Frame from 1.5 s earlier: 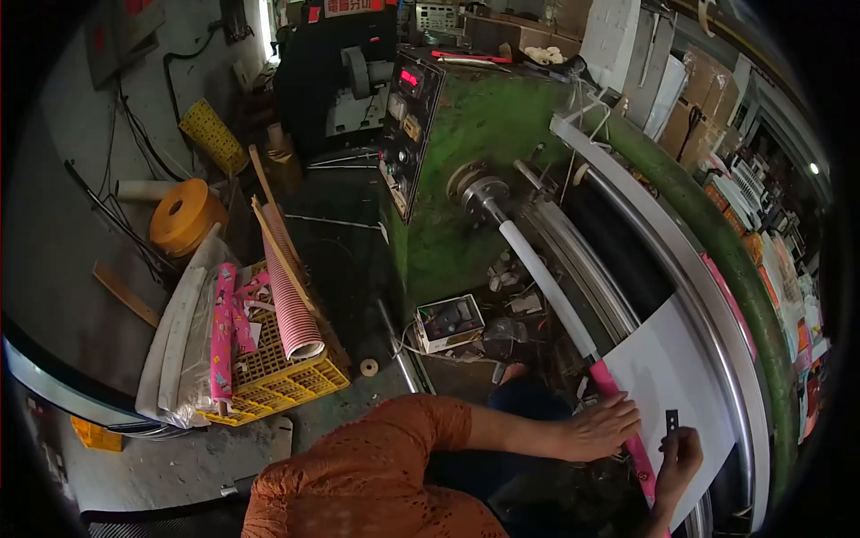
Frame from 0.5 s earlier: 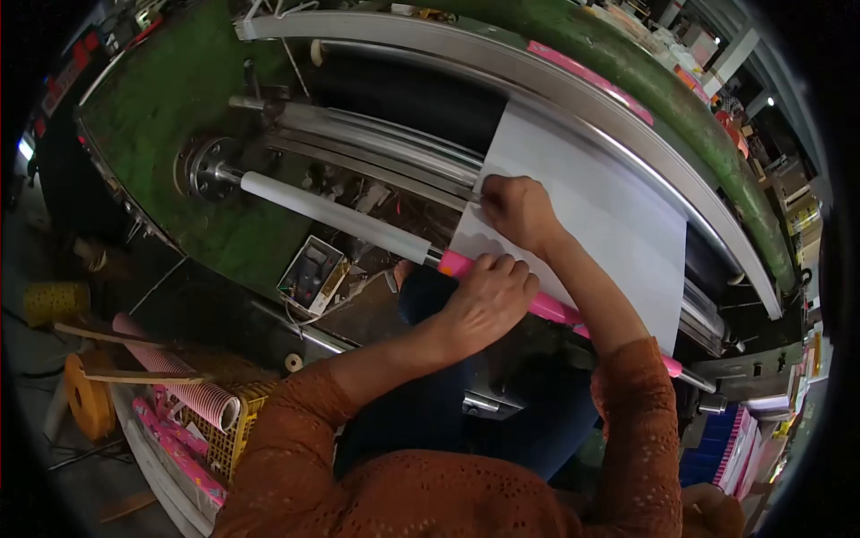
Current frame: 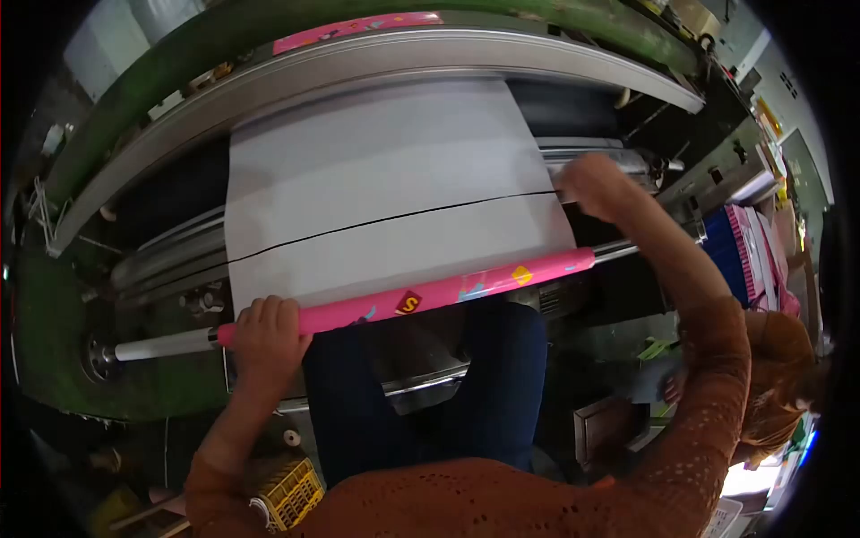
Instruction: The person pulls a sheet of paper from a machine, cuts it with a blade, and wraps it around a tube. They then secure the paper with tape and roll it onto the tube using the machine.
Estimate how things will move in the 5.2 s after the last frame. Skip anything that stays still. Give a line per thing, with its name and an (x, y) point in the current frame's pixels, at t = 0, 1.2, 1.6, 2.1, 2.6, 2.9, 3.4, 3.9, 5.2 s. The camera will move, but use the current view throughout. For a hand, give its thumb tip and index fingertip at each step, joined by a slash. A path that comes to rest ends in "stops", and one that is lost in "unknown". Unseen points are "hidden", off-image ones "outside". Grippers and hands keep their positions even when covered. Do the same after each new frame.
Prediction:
small metal cutting blade: (558, 187) hidden outside hidden hidden hidden hidden hidden hidden
long paper sheet, white with pink printed side: (383, 168) (383, 168) (377, 185) (362, 225) (343, 212) (352, 189) (367, 184) (376, 189) (395, 187)
pink wrapping paper roll: (414, 300) (749, 321) hidden hidden hidden hidden hidden hidden hidden
left hand: (310, 331)/(298, 313) (671, 326)/(683, 307) (304, 320)/(294, 309) (268, 356)/(279, 354) (213, 353)/(230, 355) (206, 354)/(215, 346) (378, 317)/(352, 295) (358, 286)/(343, 292) (393, 265)/(367, 221)
right hand: (564, 192)/(563, 188) (645, 347)/(643, 350) outside/(508, 14) (405, 291)/(409, 290) (583, 321)/(588, 297) (537, 230)/(540, 222) (462, 272)/(472, 259) (420, 270)/(441, 270) (454, 210)/(470, 168)

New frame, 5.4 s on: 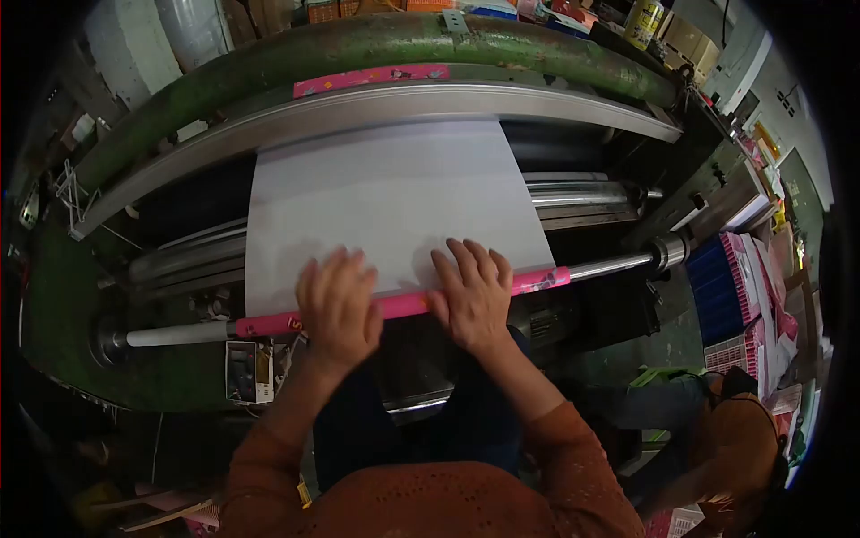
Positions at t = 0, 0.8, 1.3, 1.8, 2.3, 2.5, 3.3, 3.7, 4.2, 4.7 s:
small metal cutting blade: (454, 22) (317, 175) (447, 363) (448, 367) (403, 353) (235, 271) (286, 254) (588, 196) (594, 257) (594, 312)
pink wrapping paper roll: (403, 304) (401, 297) (401, 297) (401, 297) (401, 297) (401, 297) (374, 313) (423, 303) (640, 264) (726, 337)
left hand: (375, 302)/(368, 271) (368, 373)/(365, 364) (382, 370)/(374, 355) (373, 370)/(367, 360) (372, 365)/(364, 362) (364, 372)/(355, 358) (313, 333)/(297, 318) (311, 328)/(305, 311) (595, 265)/(593, 264) (571, 345)/(576, 333)
right hand: (434, 285)/(442, 255) (365, 186)/(365, 189) (449, 372)/(450, 364) (452, 377)/(451, 367) (415, 359)/(416, 356) (270, 264)/(270, 260) (310, 252)/(312, 249) (600, 214)/(602, 210) (578, 367)/(579, 368) (592, 324)/(592, 327)

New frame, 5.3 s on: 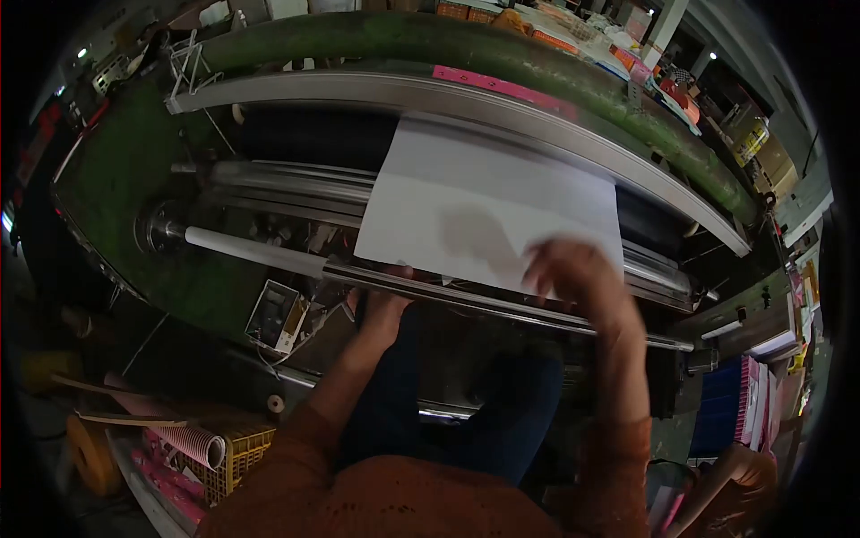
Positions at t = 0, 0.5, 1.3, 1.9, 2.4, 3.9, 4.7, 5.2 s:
small metal cutting blade: (634, 97) (634, 97) (634, 97) (634, 97) (634, 97) (634, 97) (460, 379) (480, 389)
long paper sheet, white with pink printed side: (497, 208) (495, 234) (497, 210) (499, 217) (496, 229) (503, 212) stops
left hand: (405, 275)/(409, 267) (377, 295)/(384, 299) (462, 330)/(462, 305) (502, 315)/(484, 295) (499, 290)/(480, 290) (441, 368)/(442, 351) (452, 379)/(458, 368) (436, 370)/(432, 365)
right hand: (564, 244)/(541, 248) (602, 338)/(598, 352) (611, 293)/(613, 287) (522, 308)/(538, 304) (532, 293)/(544, 301) (612, 185)/(613, 188) (458, 389)/(458, 386) (481, 399)/(479, 389)

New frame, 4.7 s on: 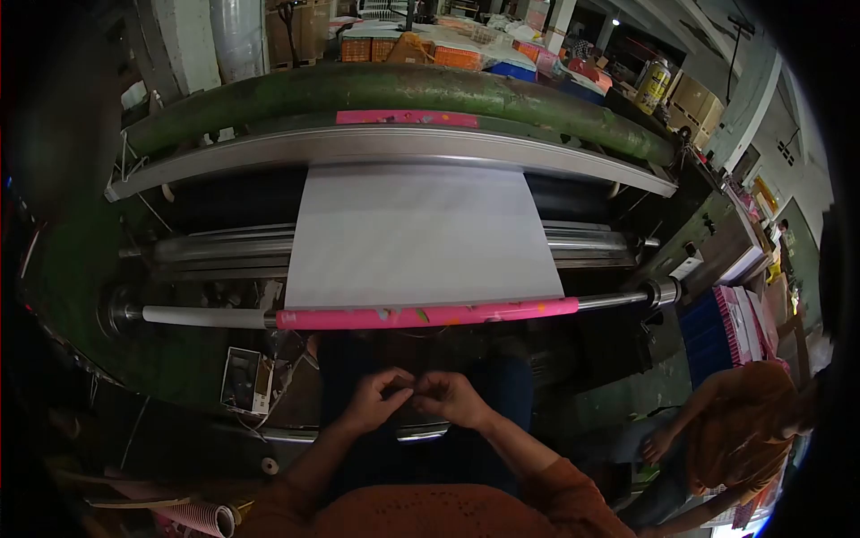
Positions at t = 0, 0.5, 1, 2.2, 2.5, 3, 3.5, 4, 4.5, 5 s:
small metal cutting blade: (414, 390) (445, 398) (439, 398) (448, 292) (450, 262) (565, 311) (586, 323) (603, 333) (500, 82) (500, 82)
long paper sheet, white with pink printed side: (421, 235) (421, 235) (421, 235) (421, 235) (421, 235) (421, 235) (421, 235) (421, 235) (416, 243) (412, 258)
pink wrapping paper roll: (427, 316) (427, 316) (427, 316) (394, 309) (435, 313) (541, 307) (669, 293) (721, 373) hidden hidden
left hand: (408, 393)/(411, 382) (397, 391)/(392, 387) (398, 390)/(391, 387) (364, 339)/(344, 316) (359, 342)/(343, 313) (441, 329)/(445, 310) (642, 296)/(639, 292) (543, 374)/(545, 363) (322, 328)/(327, 319) (306, 349)/(310, 339)
right hand: (417, 401)/(416, 398) (449, 406)/(445, 398) (448, 405)/(448, 400) (316, 264)/(313, 264) (463, 262)/(468, 262) (577, 324)/(582, 320) (574, 418)/(574, 421) (604, 343)/(604, 346) (491, 113)/(478, 130) (552, 333)/(544, 332)

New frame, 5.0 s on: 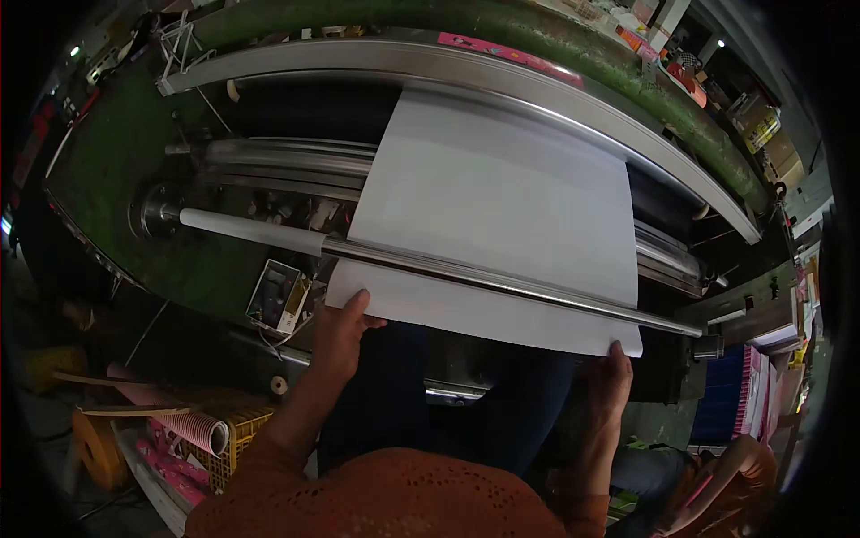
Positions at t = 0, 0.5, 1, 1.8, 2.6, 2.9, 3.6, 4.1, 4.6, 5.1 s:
small metal cutting blade: (632, 58) (632, 58) (632, 58) (632, 58) (632, 58) (632, 58) (633, 80) (483, 348) (501, 373) (501, 369)
long paper sheet, white with pink printed side: (500, 215) (505, 185) (507, 190) (506, 199) (518, 199) (519, 201) (508, 189) stops
left hand: (364, 291)/(370, 279) (396, 270)/(401, 257) (496, 294)/(487, 267) (502, 257)/(488, 258) (529, 263)/(526, 219) (518, 228)/(519, 193) (431, 347)/(427, 333) (466, 347)/(470, 339) (440, 350)/(436, 340) (445, 346)/(438, 341)
right hand: (618, 341)/(609, 337) (622, 281)/(627, 275) (540, 290)/(554, 284) (536, 263)/(544, 269) (544, 261)/(569, 226) (548, 272)/(574, 241) (631, 75)/(627, 88) (478, 366)/(481, 359) (500, 381)/(504, 373) (504, 375)/(506, 373)

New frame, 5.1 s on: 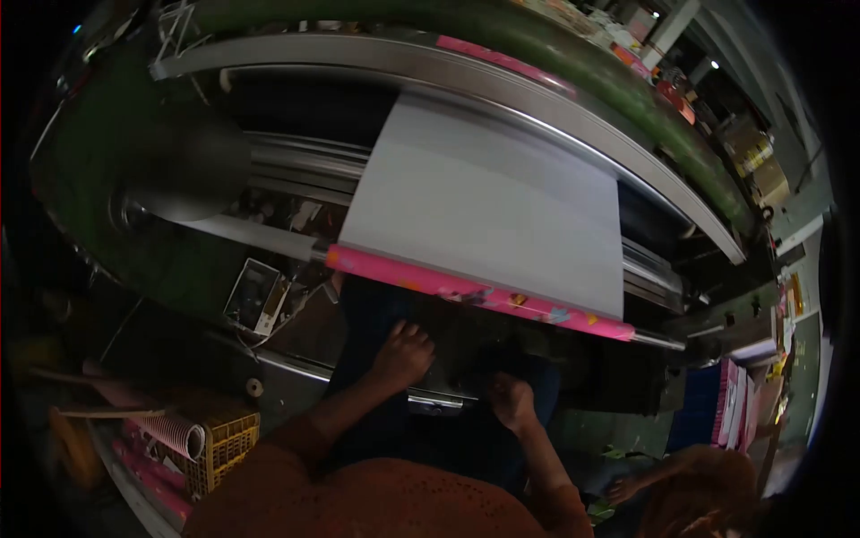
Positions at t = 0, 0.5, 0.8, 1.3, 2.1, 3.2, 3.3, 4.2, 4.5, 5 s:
small metal cutting blade: (486, 381) (356, 182) (354, 186) (484, 309) (589, 415) (660, 94) (660, 94) hidden hidden hidden
pink wrapping paper roll: (484, 296) (484, 296) (480, 307) (465, 321) (621, 325) hidden hidden hidden hidden hidden
left hand: (429, 357)/(422, 351) (435, 342)/(433, 316) (420, 298)/(399, 261) (412, 301)/(400, 266) (611, 328)/(613, 322) (401, 264)/(400, 261) (381, 257)/(386, 255) (397, 290)/(402, 276) (480, 312)/(492, 283) (500, 304)/(489, 284)
right hand: (489, 387)/(491, 384) (392, 194)/(393, 191) (382, 195)/(382, 193) (419, 208)/(418, 208) (578, 420)/(581, 421) (636, 148)/(610, 158) (534, 290)/(520, 297) (615, 314)/(622, 308) (591, 296)/(595, 289) (513, 296)/(528, 293)

